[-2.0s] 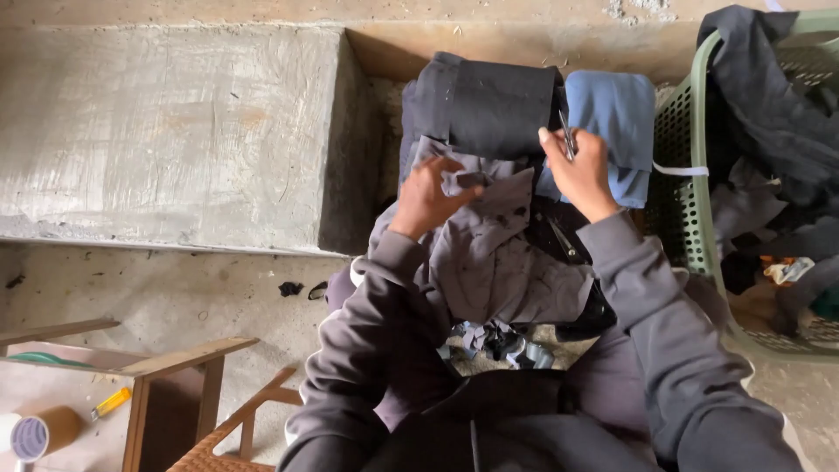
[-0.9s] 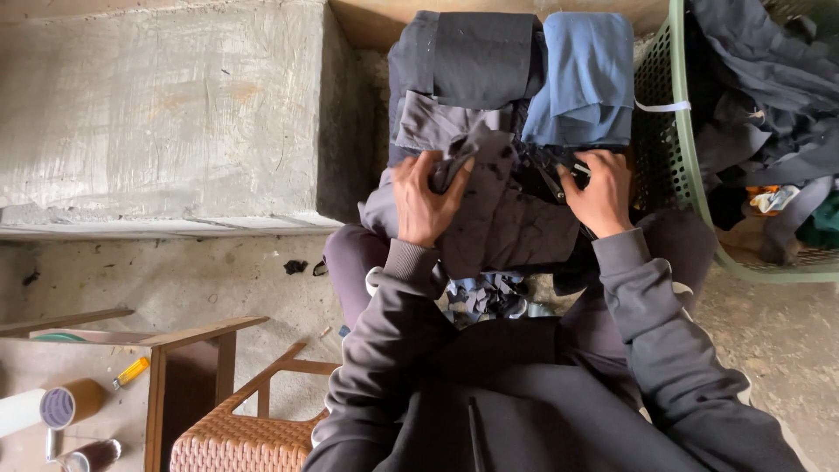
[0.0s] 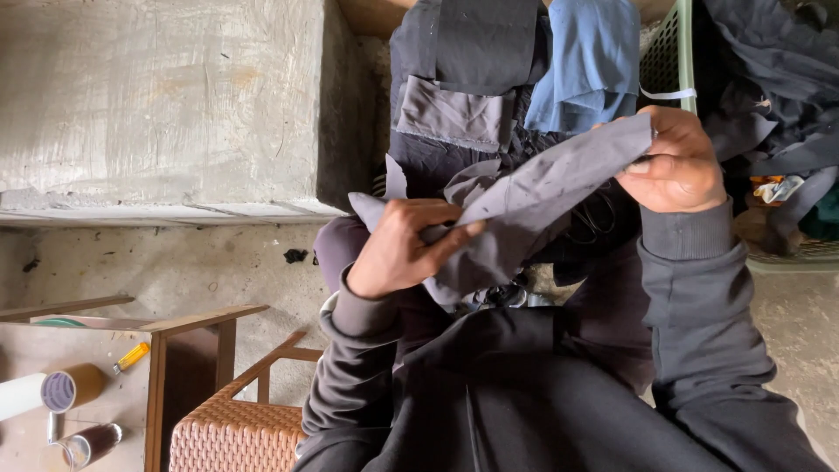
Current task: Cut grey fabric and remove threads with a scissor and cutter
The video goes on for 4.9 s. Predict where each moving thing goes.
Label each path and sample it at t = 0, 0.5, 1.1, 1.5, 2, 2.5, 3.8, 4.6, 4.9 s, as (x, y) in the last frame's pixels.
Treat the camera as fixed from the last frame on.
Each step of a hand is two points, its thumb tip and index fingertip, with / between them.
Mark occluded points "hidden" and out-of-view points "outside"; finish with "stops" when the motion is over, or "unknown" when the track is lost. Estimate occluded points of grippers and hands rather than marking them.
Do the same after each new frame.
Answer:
large grey fabric piece: (511, 210) (520, 219) (493, 170) (476, 177) (434, 162) (481, 214) (428, 193) (419, 196) (421, 196)
left hand: (480, 231)/(464, 233) (457, 196)/(443, 225) (464, 189)/(411, 226) (349, 100)/(359, 149) (235, 51)/(251, 127) (451, 174)/(404, 114) (511, 190)/(509, 206) (515, 185)/(513, 187) (497, 184)/(495, 208)
right hand: (636, 169)/(633, 156) (616, 201)/(611, 168) (598, 231)/(594, 228) (603, 177)/(605, 177) (639, 173)/(639, 144) (581, 218)/(572, 178) (562, 184)/(583, 157) (564, 156)/(570, 147) (575, 221)/(587, 195)

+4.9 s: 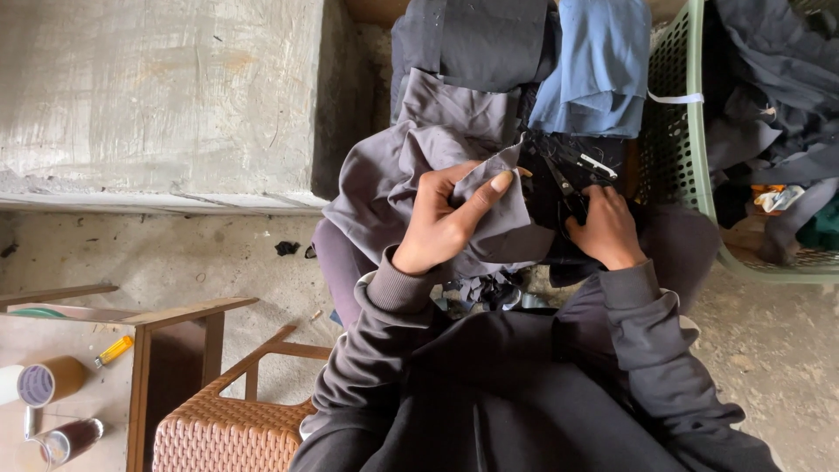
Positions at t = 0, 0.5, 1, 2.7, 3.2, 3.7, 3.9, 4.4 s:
large grey fabric piece: (426, 190) (425, 193) (474, 205) (554, 202) (512, 210) (539, 231) (544, 239) (530, 214)
left hand: (504, 180)/(501, 205) (525, 186)/(505, 225) (502, 231)/(467, 219) (368, 209)/(359, 191) (392, 236)/(368, 227) (456, 267)/(473, 264) (488, 301)/(491, 285) (404, 209)/(395, 198)
right hand: (573, 219)/(586, 193) (548, 204)/(554, 183) (582, 174)/(585, 180) unknown

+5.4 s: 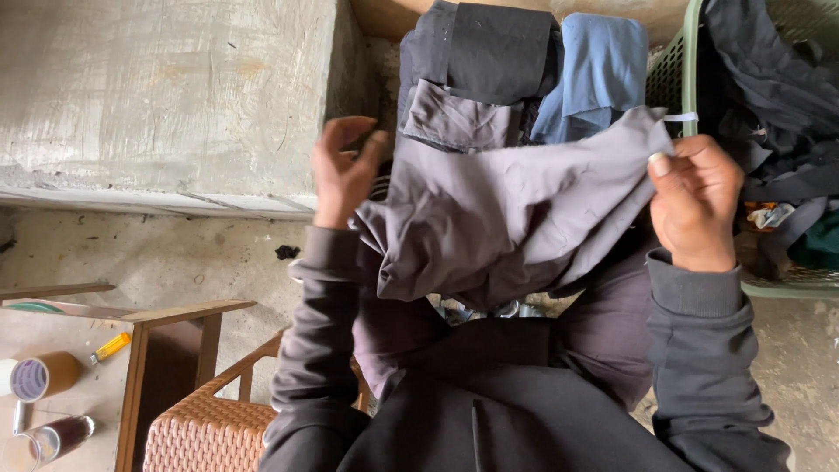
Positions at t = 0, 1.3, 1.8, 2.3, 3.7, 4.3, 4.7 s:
large grey fabric piece: (511, 216) (492, 246) (485, 247) stops
left hand: (386, 138)/(375, 124) (542, 222)/(534, 209) (541, 226)/(540, 211) (538, 223)/(545, 199) (545, 219)/(548, 202) (527, 213)/(531, 199) (525, 210)/(524, 161)
right hand: (655, 162)/(661, 159) (583, 219)/(590, 167) (567, 230)/(561, 198) (569, 220)/(566, 187) (566, 196)/(560, 195) (568, 236)/(588, 208) (579, 234)/(593, 203)

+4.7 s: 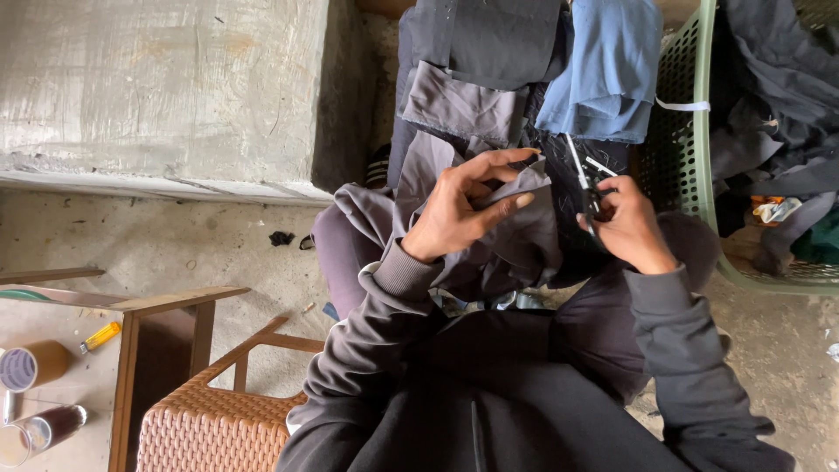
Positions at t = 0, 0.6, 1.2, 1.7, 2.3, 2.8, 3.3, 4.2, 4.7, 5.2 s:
large grey fabric piece: (485, 236) (487, 238) (486, 238) (456, 225) (464, 229) (460, 225) stops
black-handled scissors: (587, 190) (607, 173) (593, 157) (595, 155) (600, 156) (654, 227) (641, 239) (627, 230) stops
left hand: (529, 200)/(530, 149) (541, 194)/(544, 164) (545, 212)/(530, 202) (563, 212)/(555, 190) (547, 219)/(511, 234) (535, 221)/(536, 208) (547, 227)/(556, 198) stops
right hand: (580, 222)/(595, 191) (560, 199)/(582, 167) (549, 185)/(572, 152) (553, 183)/(576, 156) (567, 181)/(576, 160) (642, 251)/(599, 221) (618, 264)/(589, 225) (605, 258)/(577, 231) (606, 262)/(579, 226) (608, 265)/(577, 224)

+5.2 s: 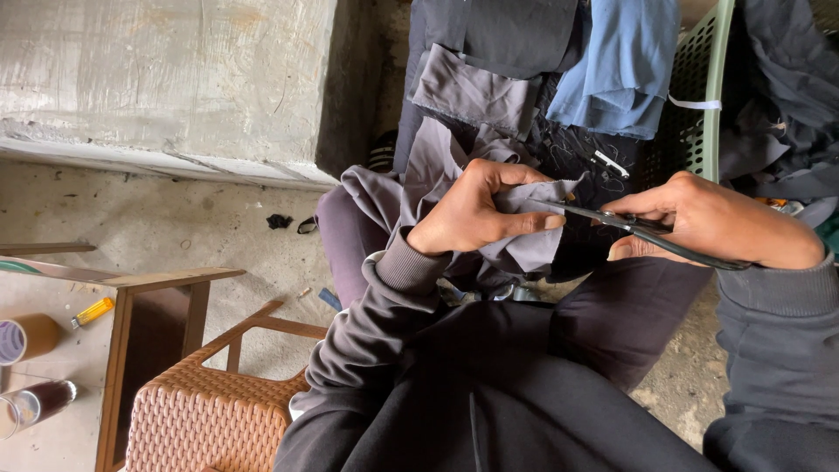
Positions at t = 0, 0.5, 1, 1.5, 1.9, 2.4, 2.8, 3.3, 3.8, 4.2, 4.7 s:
black-handled scissors: (632, 227) (630, 225) (632, 228) (640, 225) (627, 225) (614, 224) (613, 224) (610, 223) (609, 224) (610, 230) (622, 219)
left hand: (558, 226)/(567, 197) (557, 224)/(568, 196) (558, 223)/(568, 196) (557, 220)/(568, 185) (559, 227)/(573, 187) (562, 232)/(575, 189) (561, 232)/(576, 190) (562, 235)/(577, 191) (562, 236)/(577, 190) (555, 244)/(575, 182) (549, 230)/(556, 163)
right hand: (614, 262)/(583, 219) (613, 264)/(582, 224) (632, 282)/(587, 213) (640, 279)/(595, 215) (625, 275)/(573, 217) (603, 266)/(574, 227) (598, 261)/(574, 224) (596, 255)/(572, 225) (596, 264)/(571, 232) (630, 281)/(565, 232) (596, 234)/(583, 208)

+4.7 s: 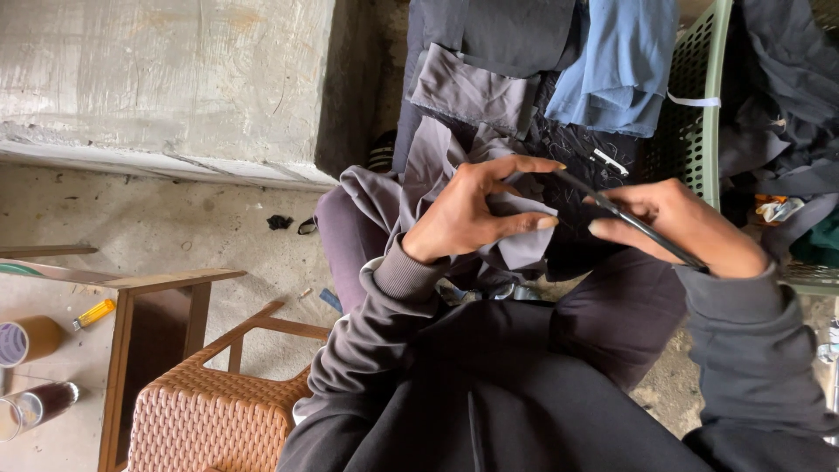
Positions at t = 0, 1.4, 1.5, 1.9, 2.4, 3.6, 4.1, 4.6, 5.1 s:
large grey fabric piece: (465, 210) (454, 214) (453, 214) (458, 216) (472, 224) (460, 160) (437, 156) (450, 169) (398, 309)
black-handled scissors: (623, 215) (588, 180) stops
left hand: (549, 226)/(557, 160) (500, 239)/(495, 190) (502, 238)/(496, 188) (505, 220)/(496, 174) (531, 211)/(521, 163) outside/(343, 59) outside/(249, 13) outside/(218, 26) (42, 191)/(48, 158)
right hand: (596, 230)/(584, 205) (494, 224)/(492, 222) (498, 222)/(496, 221) (541, 243)/(541, 245) (519, 235)/(530, 236) (519, 259)/(514, 230) (565, 235)/(567, 235) (629, 263)/(636, 251) (722, 317)/(731, 327)

